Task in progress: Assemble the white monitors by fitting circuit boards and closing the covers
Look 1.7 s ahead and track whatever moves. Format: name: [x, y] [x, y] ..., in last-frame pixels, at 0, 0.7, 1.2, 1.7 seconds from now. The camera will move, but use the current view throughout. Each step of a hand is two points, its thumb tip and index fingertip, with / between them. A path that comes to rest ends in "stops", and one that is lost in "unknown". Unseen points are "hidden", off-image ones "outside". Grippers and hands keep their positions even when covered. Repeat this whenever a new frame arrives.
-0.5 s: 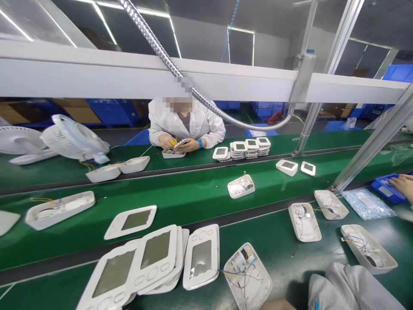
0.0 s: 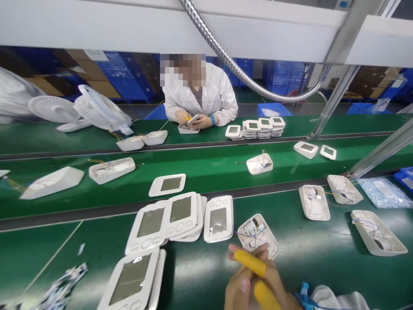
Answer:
assembled white monitor: hidden outside [233, 293] [238, 294]
left hand: [240, 279]/[259, 259] outside/[178, 297] [236, 297]/[231, 273] [223, 293]/[231, 277]
right hand: [249, 274]/[240, 249] [250, 287]/[242, 256] [255, 296]/[243, 275] [253, 282]/[245, 265]

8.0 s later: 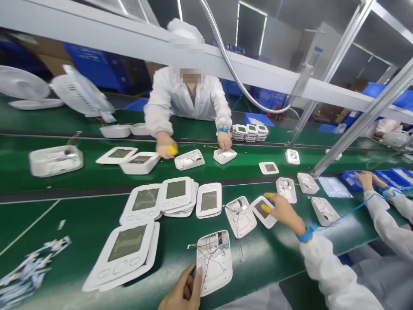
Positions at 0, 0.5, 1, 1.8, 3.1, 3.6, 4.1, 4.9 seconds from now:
white base housing with wires: hidden [213, 259] [215, 259] [212, 245] stops
white display cover with circuit board: [265, 211] [265, 211] [265, 211] [263, 252] [189, 284] [190, 275] [184, 273] [185, 277]
white display cover: [268, 168] [261, 175] [253, 182] [248, 187] stops

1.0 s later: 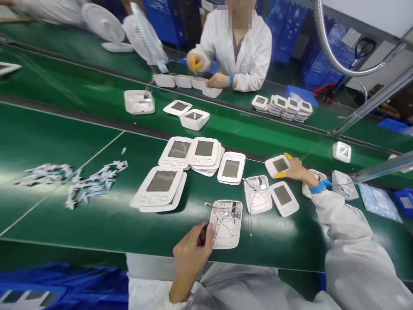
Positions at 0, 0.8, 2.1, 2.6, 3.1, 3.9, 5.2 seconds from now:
white base housing with wires: [226, 224] [225, 212] stops
white display cover with circuit board: [284, 198] [274, 244] [200, 238] [202, 231] [197, 227] [197, 230] [198, 235]
left hand: [210, 225]/[209, 225] [206, 259]/[201, 233] [202, 236]/[206, 229] [207, 229]/[212, 229] [198, 225]/[183, 207] [204, 228]/[184, 218] [204, 236]/[199, 231]
right hand: [279, 171]/[286, 156] [278, 273]/[271, 225] [220, 227]/[216, 223] [217, 231]/[208, 228] [216, 222]/[209, 217] [215, 223]/[211, 221] [209, 229]/[204, 228]

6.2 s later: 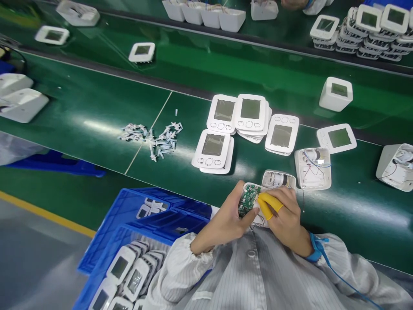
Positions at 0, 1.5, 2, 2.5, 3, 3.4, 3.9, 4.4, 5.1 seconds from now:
white display cover with circuit board: [254, 204] [269, 177] [260, 178] [257, 209] [259, 211] [261, 215] [264, 210] stops
left hand: [258, 206]/[253, 201] [280, 169]/[281, 161] [266, 173]/[271, 157] [263, 203]/[265, 203] [264, 209]/[269, 209] [265, 209]/[269, 213] [260, 198]/[264, 185] [258, 203]/[255, 184] [260, 211]/[255, 190]
right hand: [264, 200]/[260, 201] [271, 224]/[263, 220] [277, 207]/[270, 204] [275, 205]/[272, 202] [271, 211]/[267, 207] [268, 213]/[264, 210] [274, 208]/[270, 204] [274, 208]/[270, 204] [274, 212]/[268, 207]

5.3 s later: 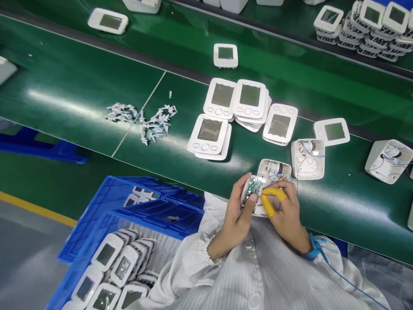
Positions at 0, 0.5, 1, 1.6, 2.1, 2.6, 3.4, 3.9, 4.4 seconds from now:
white base housing with wires: [275, 174] [275, 174] [275, 174] [275, 174] [275, 174] [275, 174] [275, 174] [275, 187] [270, 174]
white display cover with circuit board: [256, 195] [257, 197] [258, 197] [259, 199] [259, 199] [261, 200] [290, 163] [308, 171] [283, 205]
left hand: [254, 194]/[250, 175] [256, 197]/[254, 177] [258, 194]/[260, 175] [259, 190]/[259, 175] [258, 191]/[260, 177] [260, 194]/[263, 177] [314, 203]/[317, 224] [286, 202]/[287, 162] [291, 197]/[291, 192]
right hand: [267, 197]/[265, 192] [268, 199]/[264, 199] [267, 197]/[264, 195] [270, 191]/[267, 191] [270, 194]/[267, 193] [270, 194]/[267, 194] [287, 209]/[293, 155] [292, 209]/[313, 143] [258, 228]/[283, 179]

